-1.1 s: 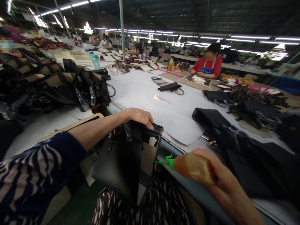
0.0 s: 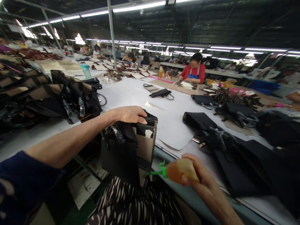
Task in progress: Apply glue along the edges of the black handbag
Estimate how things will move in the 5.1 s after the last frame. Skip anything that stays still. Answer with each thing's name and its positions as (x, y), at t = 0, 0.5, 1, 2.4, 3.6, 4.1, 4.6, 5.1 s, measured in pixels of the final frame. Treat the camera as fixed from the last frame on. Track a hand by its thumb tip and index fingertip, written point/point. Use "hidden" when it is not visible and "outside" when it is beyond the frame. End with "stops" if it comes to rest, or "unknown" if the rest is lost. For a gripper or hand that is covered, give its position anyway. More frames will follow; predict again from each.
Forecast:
black handbag: (129, 149) (147, 113) (151, 127) (147, 140) (146, 142) stops
glue bottle with green nozzle: (180, 171) (195, 143) (186, 137) (182, 142) (184, 145) (183, 147) (183, 152) (183, 158)
left hand: (146, 123)/(144, 125) (161, 105)/(159, 101) (161, 121)/(159, 118) (157, 132)/(156, 129) (155, 135)/(155, 132) stops
right hand: (183, 174)/(182, 159) (197, 142)/(195, 139) (188, 137)/(191, 132) (183, 142)/(185, 134) (185, 144)/(186, 139) (184, 147)/(185, 141) (184, 152)/(185, 145) (184, 158)/(183, 150)

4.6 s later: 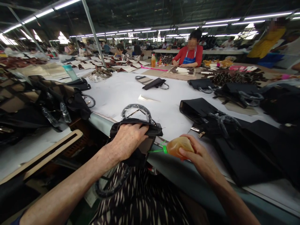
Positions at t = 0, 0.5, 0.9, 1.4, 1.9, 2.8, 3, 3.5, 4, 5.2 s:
black handbag: (136, 144) (135, 144) (135, 143) (135, 144) (135, 143) (135, 136) (135, 136) (135, 129) stops
glue bottle with green nozzle: (179, 148) (179, 155) (181, 161) (182, 163) (181, 166) (192, 159) (248, 129) (199, 148) (186, 153) (187, 154)
left hand: (146, 135)/(146, 131) (145, 136)/(145, 130) (145, 135)/(145, 130) (144, 136)/(145, 130) (145, 135)/(146, 129) (148, 126)/(145, 124) (148, 125)/(145, 124) (147, 119)/(145, 118) stops
right hand: (180, 148)/(181, 139) (180, 156)/(180, 146) (183, 160)/(181, 152) (183, 160)/(180, 156) (183, 164)/(179, 157) (197, 152)/(186, 151) (235, 132)/(230, 127) (205, 142)/(194, 142) (189, 149)/(181, 148) (187, 149)/(184, 150)

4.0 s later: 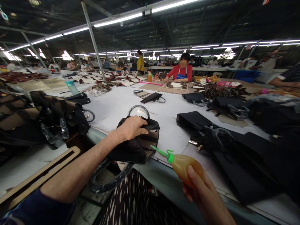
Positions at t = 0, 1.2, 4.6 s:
black handbag: (135, 142) (134, 143) (144, 133)
glue bottle with green nozzle: (187, 169) (187, 170) (164, 99)
left hand: (147, 132)/(144, 132) (148, 133)/(145, 132) (154, 144)/(151, 143)
right hand: (188, 165)/(181, 163) (186, 164)/(184, 166) (170, 98)/(158, 102)

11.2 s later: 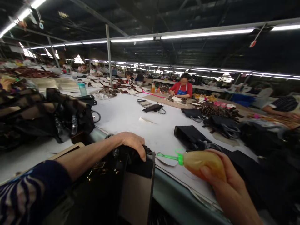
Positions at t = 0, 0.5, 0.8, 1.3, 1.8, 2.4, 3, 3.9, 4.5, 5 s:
black handbag: (115, 187) (113, 193) (114, 194) (110, 196) (109, 199) (109, 198) (110, 198) (111, 197) (113, 195) (115, 191)
glue bottle with green nozzle: hidden (198, 162) (193, 164) (190, 173) (189, 176) (190, 175) (188, 173) (189, 179) (187, 183) (185, 193)
left hand: (146, 162)/(139, 158) (144, 166)/(137, 162) (144, 166)/(137, 162) (143, 166)/(136, 163) (143, 167)/(136, 164) (143, 166)/(137, 163) (143, 166)/(136, 162) (144, 164)/(136, 159) stops

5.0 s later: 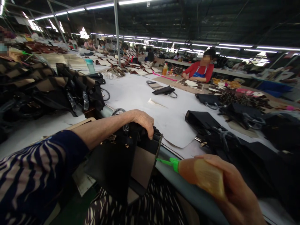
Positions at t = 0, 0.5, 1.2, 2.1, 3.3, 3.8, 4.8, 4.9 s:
black handbag: (126, 162) (127, 160) (128, 159) (147, 120) (142, 122) (139, 126) (138, 135) (137, 135)
glue bottle with green nozzle: (200, 175) (198, 183) (193, 193) (195, 154) (179, 133) (178, 134) (177, 138) (177, 138)
left hand: (153, 140)/(146, 137) (154, 139)/(147, 136) (154, 138)/(146, 134) (159, 107)/(157, 108) (158, 117)/(154, 115) (155, 123)/(151, 121) (152, 130)/(146, 129) (150, 131)/(146, 130)
right hand: (205, 178)/(205, 163) (204, 187)/(205, 170) (202, 200)/(199, 180) (197, 155)/(198, 147) (179, 132)/(183, 128) (178, 135)/(181, 129) (177, 138)/(180, 132) (177, 139)/(180, 132)

